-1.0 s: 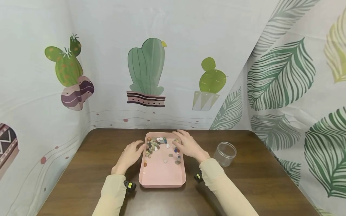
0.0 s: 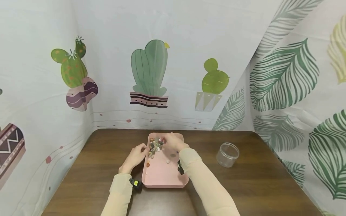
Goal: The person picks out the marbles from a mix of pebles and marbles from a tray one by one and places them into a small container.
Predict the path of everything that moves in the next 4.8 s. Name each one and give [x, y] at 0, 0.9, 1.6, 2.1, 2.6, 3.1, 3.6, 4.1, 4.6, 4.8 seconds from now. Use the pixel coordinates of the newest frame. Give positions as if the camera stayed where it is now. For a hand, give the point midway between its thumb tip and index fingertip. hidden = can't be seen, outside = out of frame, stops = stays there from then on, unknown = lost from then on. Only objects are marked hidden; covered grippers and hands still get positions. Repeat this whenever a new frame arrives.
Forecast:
dark glass marble: hidden [161, 147] [167, 143] [185, 145] [209, 144] [228, 145] [231, 149] [229, 149] hidden hidden
right hand: [163, 144] [162, 149] [168, 144] [186, 146] [211, 145] [229, 146] [233, 150] [230, 151] stops

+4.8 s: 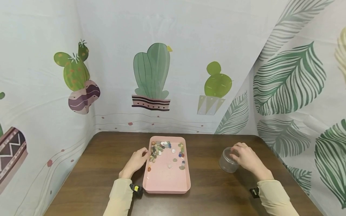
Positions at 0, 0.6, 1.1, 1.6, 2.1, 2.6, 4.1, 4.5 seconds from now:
dark blue marble: [180, 155] [180, 155] [180, 155] [180, 155] [179, 155] [179, 150] [231, 147] [233, 150]
right hand: [233, 155] [214, 146] [189, 148] [179, 150] [181, 157] [179, 152] [234, 148] [237, 152]

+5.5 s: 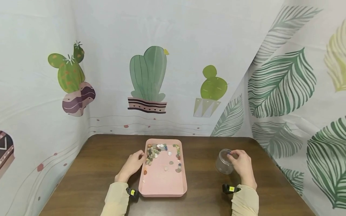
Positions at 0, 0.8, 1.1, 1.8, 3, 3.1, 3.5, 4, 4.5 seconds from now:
dark blue marble: [229, 154] hidden hidden hidden [224, 163] stops
right hand: [232, 155] [231, 156] [233, 153] [218, 146] [181, 160] [181, 162] [180, 164] [179, 166] [179, 162]

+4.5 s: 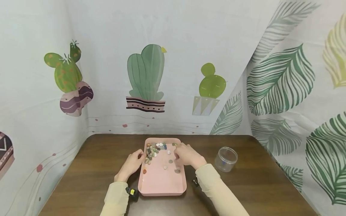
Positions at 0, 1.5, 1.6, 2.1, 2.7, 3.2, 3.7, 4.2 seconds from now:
light blue marble: [177, 157] [222, 147] [226, 148] [230, 152] [228, 155] [225, 170] stops
right hand: [179, 161] [224, 148] [228, 149] [232, 154] [230, 155] [232, 151] [213, 142] [175, 149]

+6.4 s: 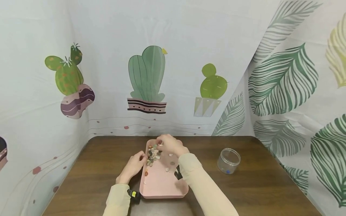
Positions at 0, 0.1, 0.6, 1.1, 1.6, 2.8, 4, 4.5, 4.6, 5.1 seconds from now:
green marble: [157, 146] [159, 146] [171, 146] [190, 147] [210, 151] [229, 155] hidden hidden hidden hidden
right hand: [157, 147] [158, 147] [171, 147] [191, 149] [211, 153] [231, 156] [187, 137] [162, 143] [160, 145] [160, 151]

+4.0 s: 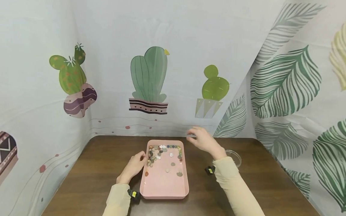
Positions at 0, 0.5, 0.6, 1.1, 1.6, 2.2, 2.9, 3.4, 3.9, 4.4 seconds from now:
clear brownish marble: hidden hidden hidden hidden hidden [157, 150] [166, 145] [183, 147] [213, 144] [236, 147]
right hand: [188, 138] [163, 144] [161, 146] [160, 151] [158, 152] [158, 152] [167, 147] [184, 150] [215, 145] [238, 148]

